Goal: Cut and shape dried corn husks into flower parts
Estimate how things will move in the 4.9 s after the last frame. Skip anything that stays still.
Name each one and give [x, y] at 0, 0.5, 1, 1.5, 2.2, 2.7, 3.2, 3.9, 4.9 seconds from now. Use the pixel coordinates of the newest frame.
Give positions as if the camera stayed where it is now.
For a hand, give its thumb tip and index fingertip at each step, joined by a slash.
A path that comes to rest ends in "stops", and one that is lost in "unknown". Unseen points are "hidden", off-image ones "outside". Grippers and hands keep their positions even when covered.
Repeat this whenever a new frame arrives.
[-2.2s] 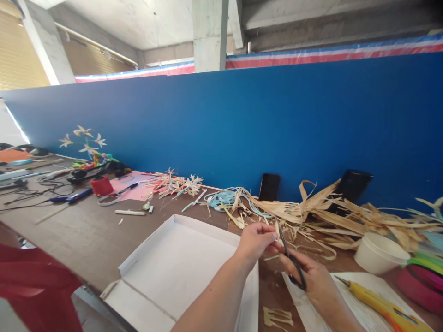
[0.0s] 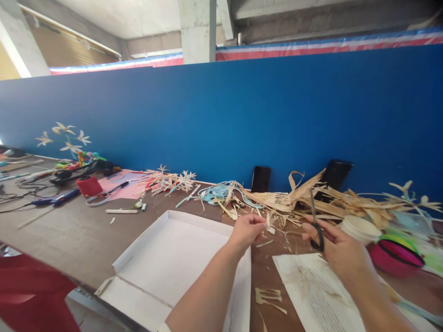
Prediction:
black-handled scissors: [315, 225] [325, 236] [329, 240] [329, 240] [327, 242] [323, 242] [323, 242] [320, 241] [311, 245]
small corn husk petal: [269, 223] [293, 263] hidden hidden hidden hidden hidden hidden hidden
left hand: [270, 224]/[267, 224] [290, 266]/[293, 263] [298, 268]/[302, 269] [316, 300]/[304, 288] [294, 264]/[291, 266] [303, 290]/[302, 289] [308, 292]/[303, 285] [298, 253]/[292, 253] [297, 255]/[291, 254]
right hand: [307, 229]/[309, 217] [316, 234]/[316, 229] [319, 236]/[318, 233] [319, 238]/[318, 233] [317, 238]/[316, 233] [315, 238]/[313, 234] [315, 238]/[313, 233] [313, 243]/[307, 231] [301, 245]/[299, 237]

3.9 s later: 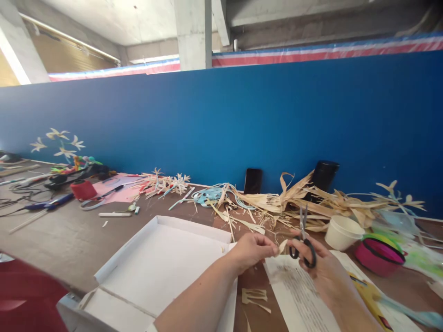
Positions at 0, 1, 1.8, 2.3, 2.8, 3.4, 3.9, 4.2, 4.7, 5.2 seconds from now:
black-handled scissors: [303, 240] [295, 244] [269, 253] [270, 254] [270, 253] [270, 253] [271, 250] [271, 249] [279, 250] [270, 253]
small corn husk petal: [282, 246] [281, 249] [256, 222] [256, 223] stops
left hand: [281, 251]/[277, 252] [281, 253]/[276, 253] [256, 222]/[256, 225] [257, 223]/[256, 226] [257, 223]/[256, 226] [258, 224]/[257, 227] [260, 225]/[257, 226] [258, 225]/[256, 226] [263, 228]/[258, 226] [257, 222]/[255, 224]
right hand: [296, 241]/[292, 231] [284, 244]/[284, 236] [263, 253]/[259, 248] [262, 255]/[259, 247] [262, 256]/[259, 248] [263, 252]/[259, 248] [265, 250]/[261, 245] [264, 251]/[261, 244] [268, 255]/[285, 258] [264, 254]/[261, 251]

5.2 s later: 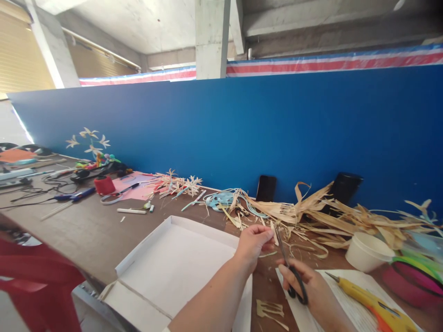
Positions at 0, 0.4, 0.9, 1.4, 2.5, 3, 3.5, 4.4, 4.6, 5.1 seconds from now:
left hand: [275, 231]/[272, 233] [274, 230]/[271, 232] [274, 230]/[270, 233] [279, 237]/[275, 239] [280, 241]/[277, 238] [278, 241]/[278, 238] [277, 239]/[276, 236] [273, 230]/[269, 232] stops

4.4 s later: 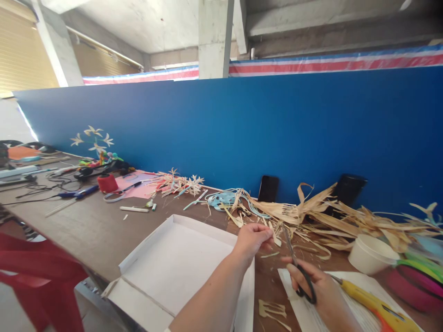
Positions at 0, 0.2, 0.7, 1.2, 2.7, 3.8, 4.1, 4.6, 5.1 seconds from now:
black-handled scissors: [295, 264] [294, 266] [289, 270] [289, 270] [289, 270] [290, 266] [324, 257] [346, 260] [353, 261]
small corn husk petal: [275, 236] [274, 234] [274, 236] [274, 237] [275, 238] [276, 237] [282, 243] [292, 273] hidden
left hand: [276, 230]/[272, 233] [274, 229]/[272, 231] [275, 230]/[272, 232] [275, 230]/[272, 233] [278, 233]/[274, 236] [279, 234]/[274, 237] [284, 243]/[280, 244] [290, 272]/[292, 274] [302, 294]/[298, 290]
right hand: [289, 265]/[283, 259] [287, 266]/[280, 261] [283, 269]/[277, 264] [282, 270]/[278, 267] [281, 271]/[278, 266] [283, 268]/[279, 263] [314, 254]/[310, 248] [337, 256]/[329, 246] [342, 255]/[334, 248]

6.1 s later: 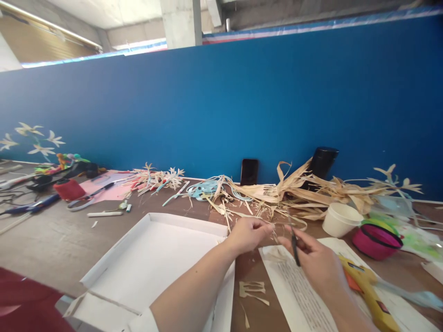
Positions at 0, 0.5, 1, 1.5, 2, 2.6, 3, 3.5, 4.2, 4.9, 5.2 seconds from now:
black-handled scissors: [294, 241] [267, 244] [288, 237] [309, 229] [302, 226] [295, 222] stops
long thin corn husk strip: hidden hidden hidden hidden hidden [256, 174] [288, 228] [247, 227] [251, 231] [263, 219] [262, 218]
left hand: [274, 227]/[271, 235] [263, 228]/[261, 235] [252, 224]/[252, 224] [246, 229]/[247, 231] [235, 213]/[235, 216] [239, 217]/[240, 220] [254, 210]/[265, 223] [248, 209]/[251, 218] [255, 215]/[257, 224] [263, 222]/[264, 220] [262, 222]/[261, 224]
right hand: [284, 241]/[286, 228] [271, 257]/[266, 237] unknown

